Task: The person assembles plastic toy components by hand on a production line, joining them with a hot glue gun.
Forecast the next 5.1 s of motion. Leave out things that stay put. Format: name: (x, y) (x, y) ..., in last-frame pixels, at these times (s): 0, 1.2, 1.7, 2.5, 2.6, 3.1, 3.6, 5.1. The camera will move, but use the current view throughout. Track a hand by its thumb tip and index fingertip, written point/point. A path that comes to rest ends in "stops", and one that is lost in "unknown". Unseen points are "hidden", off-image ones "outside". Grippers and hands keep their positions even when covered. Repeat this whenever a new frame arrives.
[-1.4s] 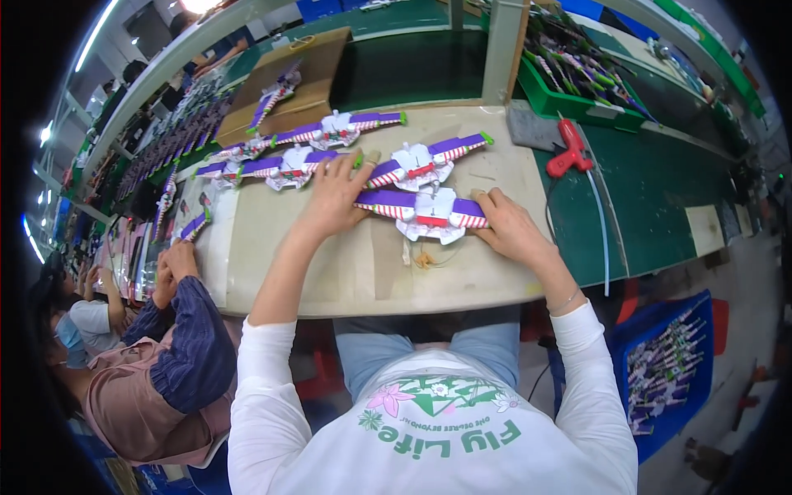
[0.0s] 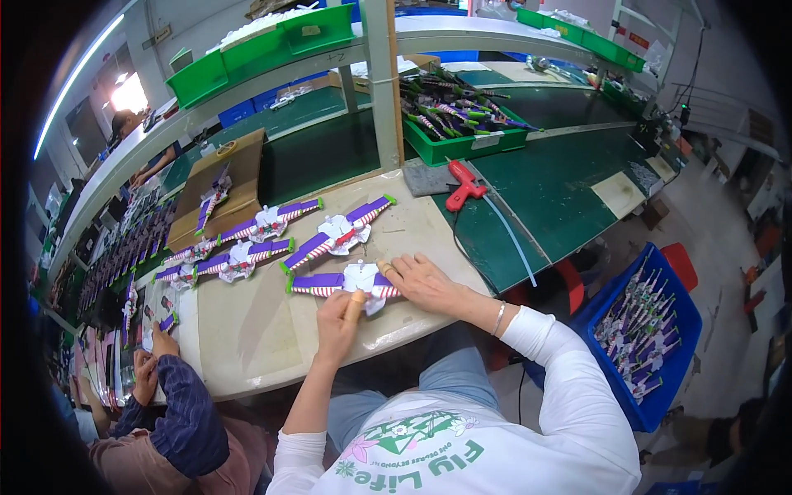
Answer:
left hand: (362, 300)/(361, 301) (380, 316)/(373, 314) (378, 321)/(369, 318) (370, 320)/(367, 328) (372, 324)/(368, 329) (372, 334)/(363, 338) (350, 315)/(352, 314) (351, 326)/(323, 299)
right hand: (401, 288)/(388, 269) (388, 322)/(376, 293) (386, 309)/(383, 308) (371, 306)/(375, 302) (372, 306)/(374, 302) (372, 309)/(373, 306) (370, 309)/(368, 306) (420, 285)/(422, 267)

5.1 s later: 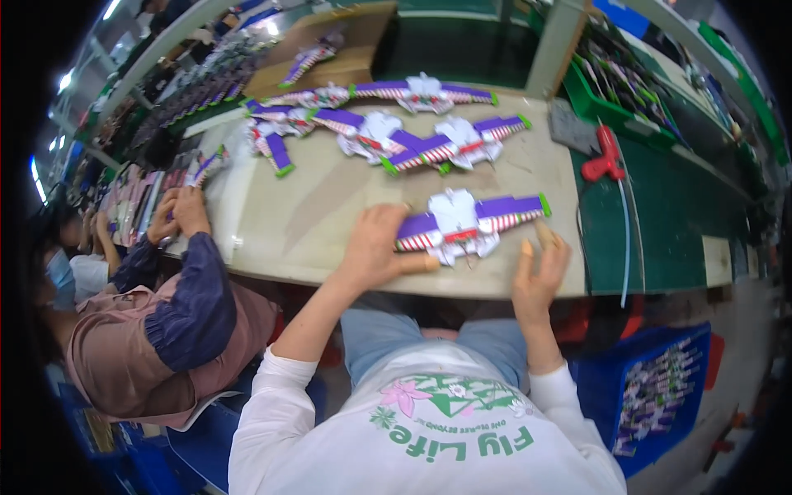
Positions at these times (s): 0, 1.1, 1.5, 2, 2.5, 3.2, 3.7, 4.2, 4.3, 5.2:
purple and white toy wing: (458, 225) (336, 51) stops
purple and white toy wing: (464, 142) (477, 141) (480, 196) (459, 205) (460, 218) (461, 222) (455, 217) stops
left hand: (431, 255)/(412, 212) (468, 164)/(465, 117) (451, 236)/(477, 208) (421, 202)/(411, 173) (439, 214)/(441, 204) (460, 239)/(456, 241) (438, 272)/(420, 255) (462, 264)/(460, 251) (461, 259)/(454, 227) (451, 250)/(437, 255)
right hand: (525, 245)/(537, 228) (515, 252)/(529, 239) (512, 239)/(535, 210) (495, 233)/(501, 210) (492, 239)/(491, 213) (506, 244)/(497, 214) (467, 260)/(466, 225) (462, 264)/(470, 231) (463, 266)/(472, 231) (464, 236)/(471, 235)

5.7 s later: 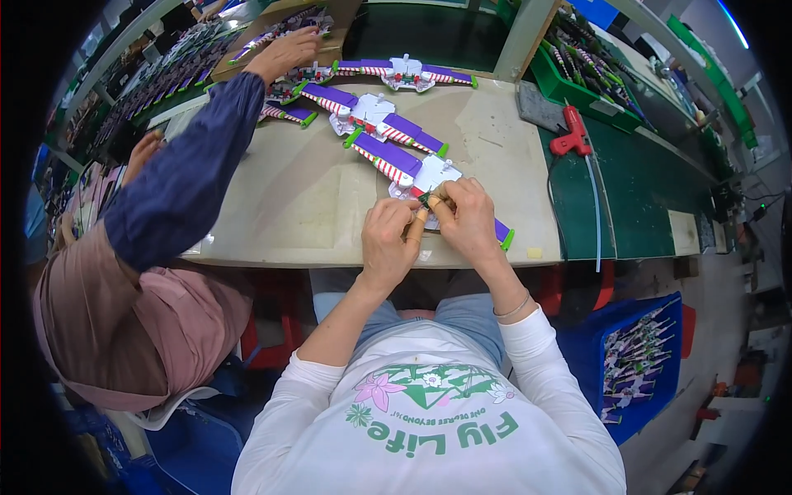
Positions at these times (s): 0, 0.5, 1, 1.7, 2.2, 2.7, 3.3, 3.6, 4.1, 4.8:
purple and white toy wing: (429, 181) (426, 178) (431, 178) (437, 190) (300, 27) (291, 34) stops
bunch of purple and white toy wings: hidden hidden hidden hidden hidden (411, 78) (382, 120) (382, 115) (356, 39) (327, 74)
left hand: (422, 216)/(412, 223) (410, 216)/(398, 218) (417, 188)/(398, 172) (400, 225)/(378, 188) (303, 51)/(276, 50) (276, 74)/(255, 81) (279, 116)/(279, 132) (281, 117)/(289, 126) (292, 115)/(299, 121) (297, 107)/(293, 123)
right hand: (437, 202)/(444, 202) (430, 209)/(432, 197) (432, 206)/(431, 202) (483, 227)/(496, 209) (477, 224)/(486, 202) (456, 100)/(459, 69) (411, 145)/(440, 131) (412, 159)/(429, 138) (377, 79)/(385, 67) (360, 101)/(364, 84)

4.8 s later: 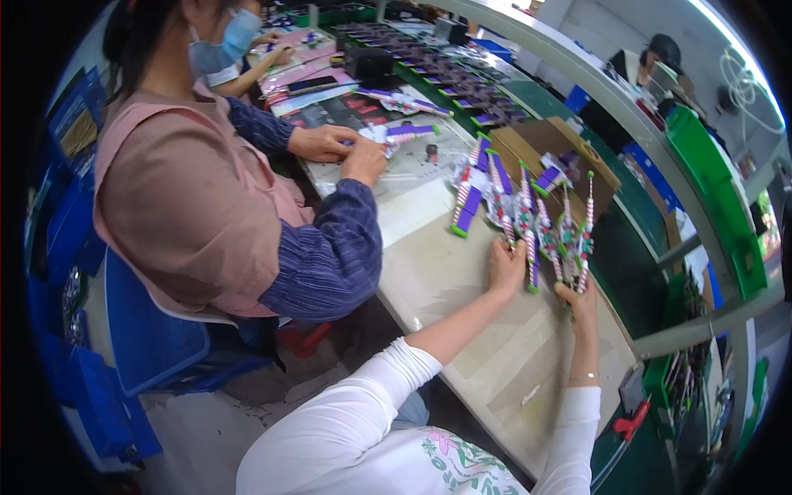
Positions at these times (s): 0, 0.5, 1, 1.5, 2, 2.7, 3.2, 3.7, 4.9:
bunch of purple and white toy wings: (557, 241) (542, 227) (531, 220) (523, 214) (520, 221) (548, 291) (577, 346) (579, 349) (576, 359)
left hand: (518, 239)/(501, 241) (526, 241)/(501, 232) (462, 196)/(431, 180) (481, 215)/(480, 206) (488, 216)/(494, 214) (528, 273)/(533, 287) (562, 362)/(554, 357) (560, 379)/(551, 379) (534, 395)/(532, 394)
right hand: (556, 285)/(567, 274) (540, 272)/(542, 270) (516, 262)/(525, 257) (506, 257)/(518, 253) (510, 258)/(516, 254) (527, 323)/(526, 316) (542, 378)/(553, 374) (571, 386)/(566, 386) (630, 419)/(606, 414)

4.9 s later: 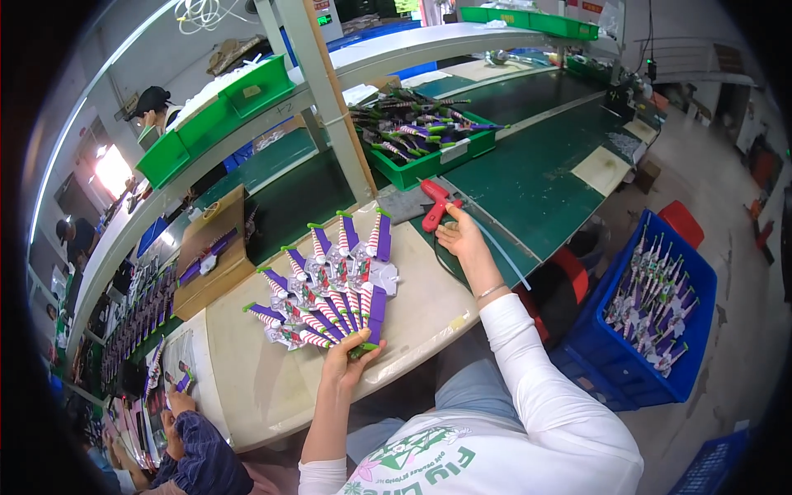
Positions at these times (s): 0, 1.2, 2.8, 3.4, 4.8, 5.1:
bunch of purple and white toy wings: (332, 287) (322, 292) (323, 296) (317, 295) stops
red hot glue gun: (438, 204) (399, 261) (386, 244) (358, 250) (356, 234) (340, 251)
right hand: (441, 202)/(440, 224) (411, 286)/(407, 272) (400, 270)/(392, 252) (377, 271)/(369, 247) (371, 259)/(365, 235) (360, 272)/(358, 255)

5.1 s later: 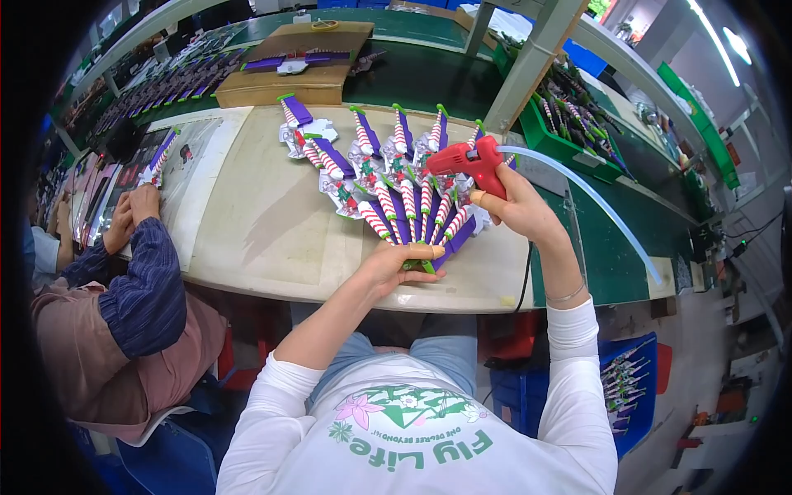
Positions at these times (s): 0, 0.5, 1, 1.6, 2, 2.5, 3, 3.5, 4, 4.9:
red hot glue gun: (471, 161) (471, 149) (467, 138) (457, 150) (442, 166) (438, 135) (437, 138) (418, 146) (435, 158) (410, 145)
right hand: (474, 195)/(478, 177) (468, 183)/(475, 163) (459, 167)/(467, 153) (458, 183)/(462, 152) (451, 202)/(454, 174) (434, 169)/(444, 148) (434, 167)/(444, 149) (422, 175)/(433, 158) (437, 193)/(442, 175) (410, 181)/(419, 167)

